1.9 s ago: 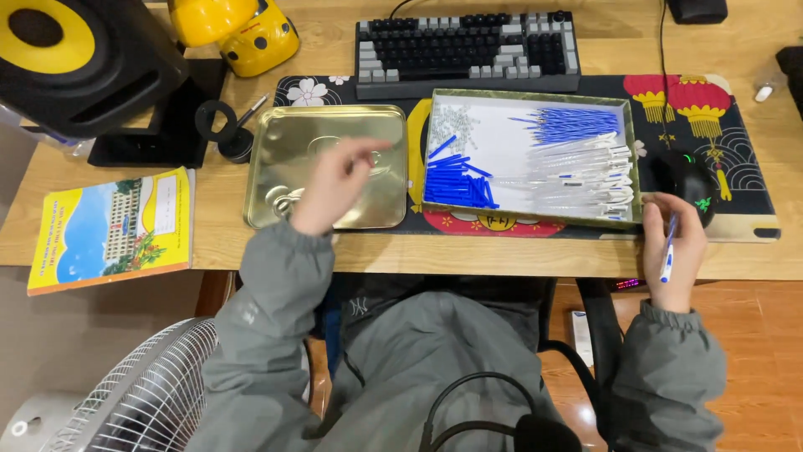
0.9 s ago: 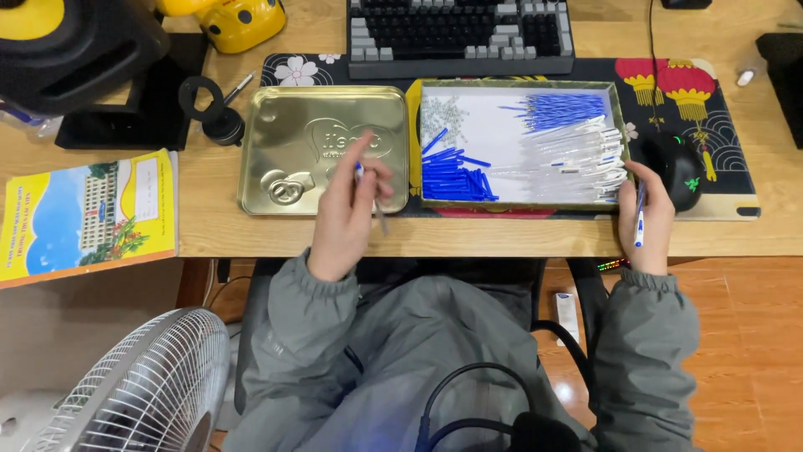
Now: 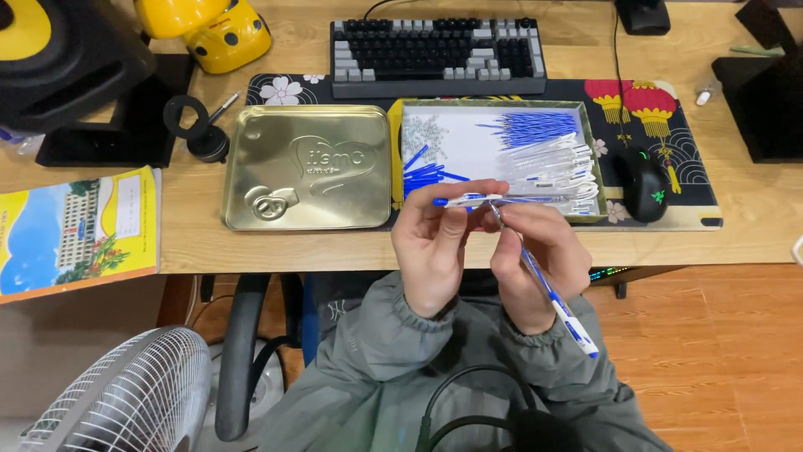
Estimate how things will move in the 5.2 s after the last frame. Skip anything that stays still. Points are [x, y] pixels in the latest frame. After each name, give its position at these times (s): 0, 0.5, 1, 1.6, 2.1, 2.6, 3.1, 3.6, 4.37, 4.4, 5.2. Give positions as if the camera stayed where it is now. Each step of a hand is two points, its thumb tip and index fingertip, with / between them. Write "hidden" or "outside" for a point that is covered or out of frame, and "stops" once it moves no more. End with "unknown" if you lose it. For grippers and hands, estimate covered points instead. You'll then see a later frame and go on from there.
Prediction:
clear pen with white clip: [499, 200] [491, 222] [433, 177] [398, 144] [606, 66] [561, 165] hidden hidden hidden hidden hidden
clear pen with white clip: [547, 286] [565, 293] [649, 256] [477, 213] [646, 138] [594, 199] [551, 178] [482, 118] [516, 182] [527, 175] [487, 171]
thin blue ink refill: hidden hidden hidden hidden [483, 159] [461, 148] [471, 164] [405, 133] [466, 140] [474, 132] hidden
blue pen plunger: [444, 202] [465, 220] [590, 210] hidden hidden hidden hidden hidden hidden hidden hidden
left hand: [452, 205]/[457, 186] [482, 216]/[479, 201] [458, 187]/[449, 170] [357, 166]/[352, 161] [455, 187]/[461, 180] [425, 179]/[429, 172] [445, 188]/[446, 181] [379, 167]/[381, 161] [436, 181]/[438, 165] [436, 183]/[436, 162] [491, 192]/[497, 186]
right hand: [500, 221]/[506, 216] [533, 222]/[511, 210] [634, 219]/[624, 204] [429, 180]/[420, 166] [621, 57]/[601, 45] [568, 175]/[572, 170] [490, 139]/[482, 141] [451, 105]/[448, 118] [455, 137]/[449, 136] [461, 133]/[454, 134] [495, 133]/[463, 120]

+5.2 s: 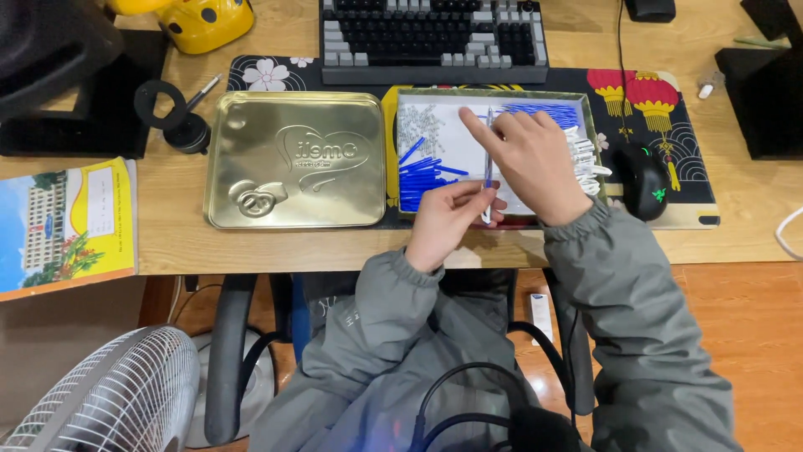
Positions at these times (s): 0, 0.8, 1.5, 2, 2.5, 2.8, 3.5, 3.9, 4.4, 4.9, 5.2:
clear pen with white clip: [488, 169] [439, 176] [439, 178] [469, 232] [371, 155] [383, 152] [323, 165] [332, 160] [328, 158] [386, 144] [435, 83]
thin blue ink refill: hidden [531, 202] [513, 239] [531, 231] [528, 137] hidden hidden hidden hidden hidden hidden
thin blue ink refill: hidden hidden hidden hidden hidden hidden [379, 165] [403, 175] [512, 158] hidden hidden
blue pen plunger: hidden hidden hidden hidden hidden hidden [445, 169] [432, 183] hidden hidden hidden
left hand: [492, 192]/[498, 185] [445, 200]/[467, 174] [462, 202]/[471, 177] [478, 224]/[487, 212] [399, 174]/[392, 151] [407, 176]/[401, 151] [345, 162]/[337, 155] [360, 163]/[352, 154] [353, 161]/[349, 151] [420, 155]/[410, 144] [458, 121]/[452, 109]
right hand: [497, 129]/[464, 114] [505, 197]/[521, 195] [475, 205]/[478, 201] [483, 217]/[481, 215] [543, 144]/[541, 135] [519, 114]/[518, 98] [457, 178]/[456, 171] [425, 191]/[423, 174] [534, 174]/[531, 170] [477, 156]/[469, 144] [437, 140]/[430, 133]

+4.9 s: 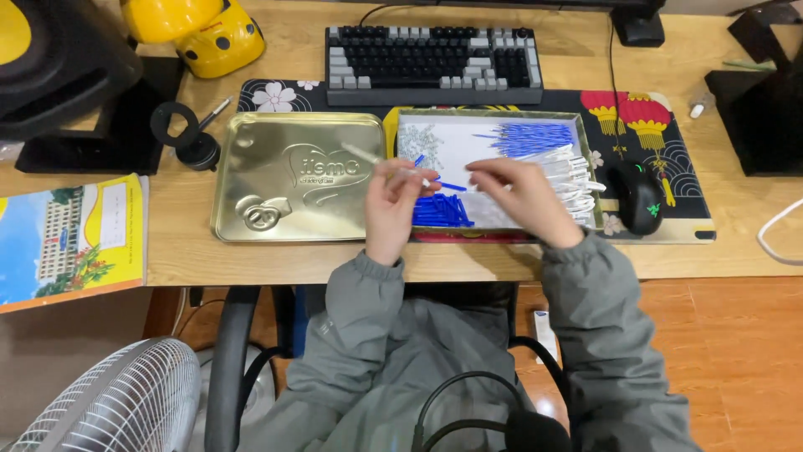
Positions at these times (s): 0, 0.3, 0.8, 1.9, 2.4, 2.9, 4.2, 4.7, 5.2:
clear pen with white clip: [386, 166] [433, 109] [407, 112] hidden hidden hidden hidden hidden hidden
clear pen with white clip: hidden hidden hidden [516, 192] [517, 193] [521, 196] [414, 131] [414, 130] [420, 134]
left hand: [419, 176]/[409, 166] [455, 144]/[449, 132] [434, 134]/[424, 124] [401, 180]/[406, 173] [407, 175]/[410, 173] [425, 184]/[420, 177] [412, 143]/[410, 130] [408, 143]/[412, 127] [411, 146]/[417, 132]
right hand: [473, 176]/[466, 166] [436, 161]/[429, 155] [435, 161]/[430, 156] [566, 210]/[556, 191] [552, 207]/[549, 193] [543, 204]/[542, 196] [454, 160]/[448, 152] [437, 158]/[431, 150] [459, 117]/[459, 101]

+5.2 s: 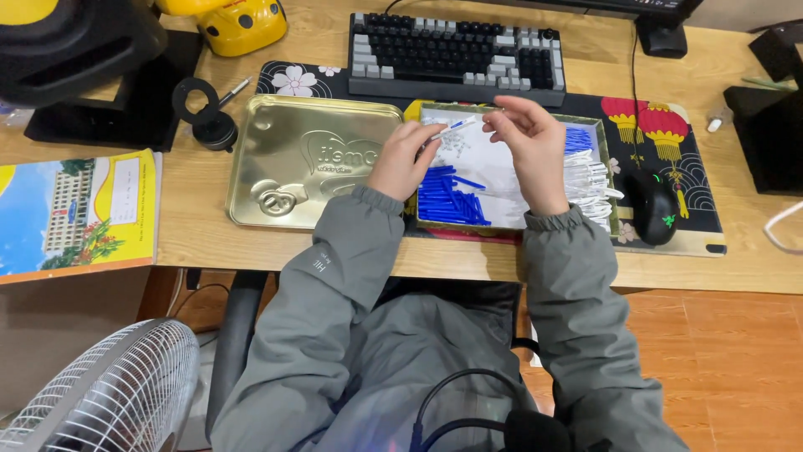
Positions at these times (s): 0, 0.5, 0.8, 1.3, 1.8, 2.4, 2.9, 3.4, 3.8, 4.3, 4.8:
thin blue ink refill: hidden hidden hidden [514, 122] [508, 121] [533, 99] [518, 101] [520, 98] [522, 99] hidden hidden
blue pen plunger: [468, 182] [468, 182] [468, 182] [468, 182] [468, 182] [468, 182] [468, 182] [468, 182] [468, 182] [467, 180] [503, 145]
right hand: [492, 115]/[493, 99] [480, 117]/[482, 106] [491, 113]/[485, 103] [503, 122]/[507, 118] [509, 108]/[510, 87] [527, 104]/[519, 102] [512, 102]/[505, 107] [513, 99]/[508, 105] [516, 101]/[510, 106] [468, 178]/[466, 176] [504, 148]/[498, 139]

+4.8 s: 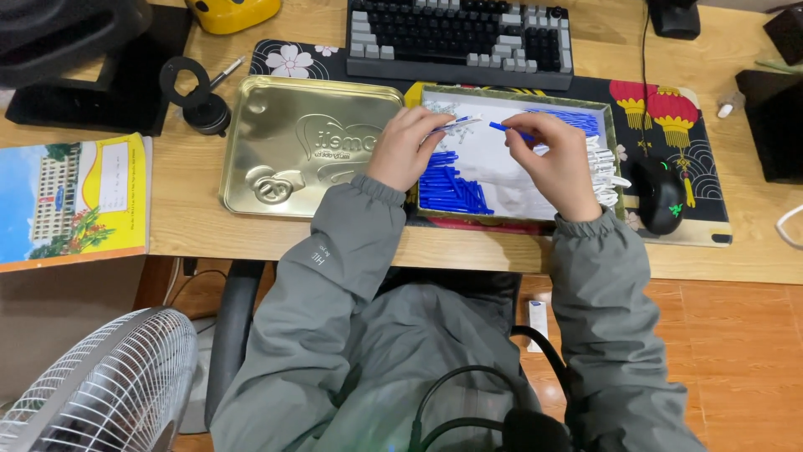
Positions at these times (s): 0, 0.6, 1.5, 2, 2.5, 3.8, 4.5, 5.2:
clear pen with white clip: [445, 124] [451, 129] [465, 137] [462, 122] [406, 96] [241, 124] stops
clear pen barrel with white clip: hidden hidden hidden hidden hidden [536, 183] [439, 78] [457, 106]
left hand: [442, 131]/[451, 119] [443, 136]/[455, 125] [456, 141]/[477, 119] [449, 128]/[462, 110] [398, 108]/[404, 97] [407, 101]/[410, 98] [416, 103]/[414, 98] [431, 125]/[429, 117]
right hand: [510, 133]/[504, 123] [501, 127]/[494, 126] [494, 117]/[526, 65] [508, 145]/[507, 106] [527, 147]/[516, 120] [507, 183]/[509, 178] [481, 110]/[476, 93] [512, 126]/[500, 113]

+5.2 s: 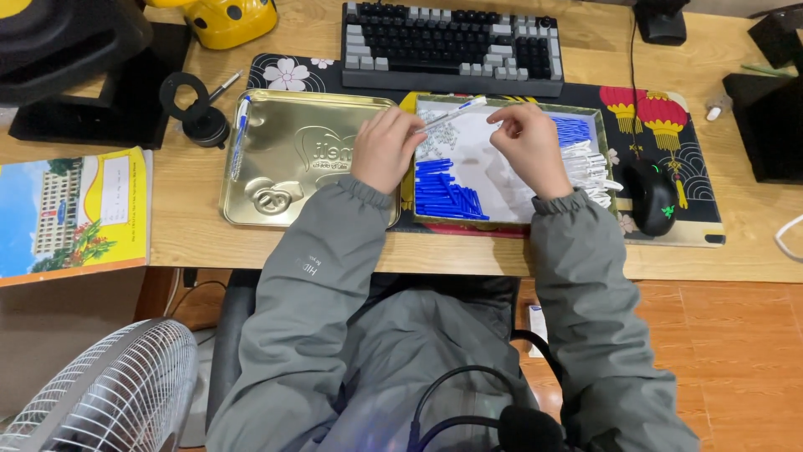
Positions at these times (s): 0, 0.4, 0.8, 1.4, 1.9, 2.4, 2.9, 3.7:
thin blue ink refill: hidden hidden hidden hidden [544, 123] [549, 122] [552, 82] [522, 91]
right hand: [504, 133]/[492, 122] [507, 127]/[504, 116] [507, 119]/[503, 111] [533, 145]/[536, 149] [539, 115]/[541, 110] [532, 97]/[534, 85] [514, 102]/[514, 93] [486, 108]/[483, 101]

